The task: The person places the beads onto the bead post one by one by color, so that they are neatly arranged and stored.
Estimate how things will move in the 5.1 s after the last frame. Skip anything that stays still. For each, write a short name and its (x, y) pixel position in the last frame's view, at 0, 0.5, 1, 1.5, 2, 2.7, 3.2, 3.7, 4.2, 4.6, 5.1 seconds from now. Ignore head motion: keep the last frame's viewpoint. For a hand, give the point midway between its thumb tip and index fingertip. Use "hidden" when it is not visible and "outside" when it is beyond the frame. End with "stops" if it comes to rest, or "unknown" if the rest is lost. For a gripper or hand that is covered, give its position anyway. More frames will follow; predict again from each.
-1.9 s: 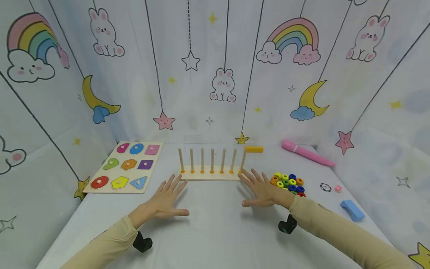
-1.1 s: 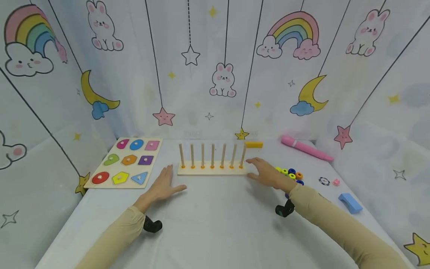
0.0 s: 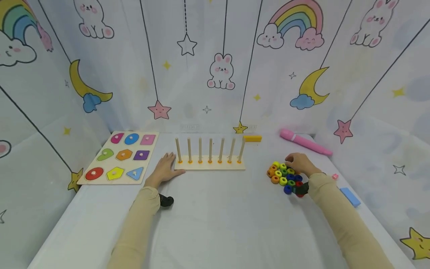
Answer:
blue wooden bead: (290, 171) (291, 172) (283, 154) (237, 124) (186, 129) (180, 160) stops
right hand: (288, 163) (290, 166) (284, 150) (237, 123) (185, 126) (176, 134) (212, 121) (258, 135) (287, 156) (300, 168) (297, 175)

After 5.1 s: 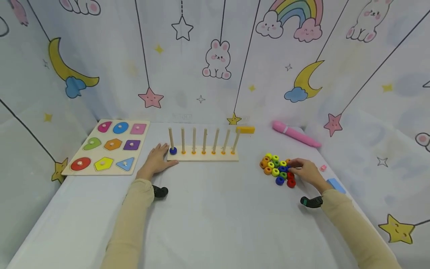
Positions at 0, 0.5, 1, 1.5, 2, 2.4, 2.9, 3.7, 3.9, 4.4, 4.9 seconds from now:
blue wooden bead: (289, 169) (291, 166) (279, 147) (243, 120) (197, 118) (172, 124) (169, 127) (173, 148) stops
right hand: (290, 168) (293, 164) (281, 144) (245, 118) (197, 115) (172, 121) (169, 123) (204, 119) (221, 121) (261, 134) (285, 148)

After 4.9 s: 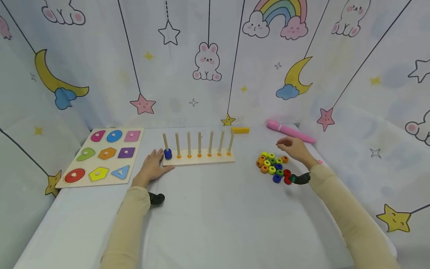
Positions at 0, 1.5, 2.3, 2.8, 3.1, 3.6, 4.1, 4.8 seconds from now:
blue wooden bead: (279, 167) (279, 162) (245, 126) (202, 119) (178, 123) (163, 130) (164, 139) (167, 148)
right hand: (279, 145) (281, 161) (246, 125) (203, 117) (179, 121) (163, 129) (162, 128) (192, 116)

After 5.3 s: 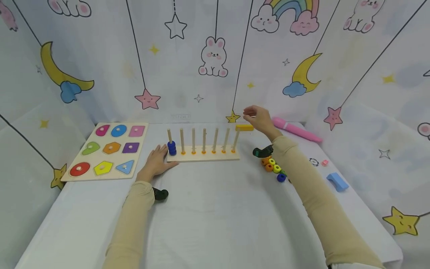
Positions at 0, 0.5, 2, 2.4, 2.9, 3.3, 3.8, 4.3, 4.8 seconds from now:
blue wooden bead: (281, 177) (281, 177) (280, 179) (279, 180) (273, 159) (260, 133) (226, 115) (183, 121) (167, 128)
right hand: (245, 114) (278, 133) (282, 178) (281, 181) (276, 160) (262, 133) (227, 114) (183, 120) (166, 126)

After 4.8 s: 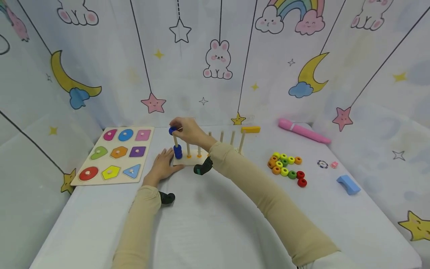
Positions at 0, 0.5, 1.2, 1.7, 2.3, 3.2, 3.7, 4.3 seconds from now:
blue wooden bead: (173, 131) (177, 144) stops
orange wooden bead: (298, 161) (298, 161) (298, 161) (298, 161) (298, 161) (298, 156) (276, 135) (224, 118)
right hand: (171, 129) (173, 129) (215, 113) (262, 127) (297, 152) (297, 154) (275, 134) (223, 116)

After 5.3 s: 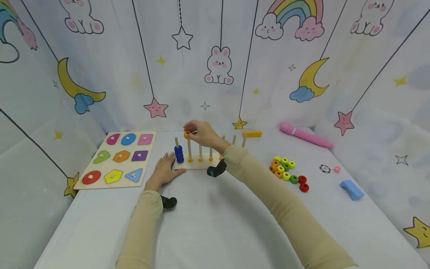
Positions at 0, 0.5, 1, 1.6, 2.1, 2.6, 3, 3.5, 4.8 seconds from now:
orange wooden bead: (187, 134) (190, 158) stops
orange wooden bead: (279, 174) (279, 174) (279, 174) (279, 174) (279, 174) (279, 174) (279, 174) (276, 174) (270, 140)
right hand: (186, 132) (192, 129) (234, 120) (282, 144) (297, 164) (305, 170) (292, 171) (278, 174) (270, 138)

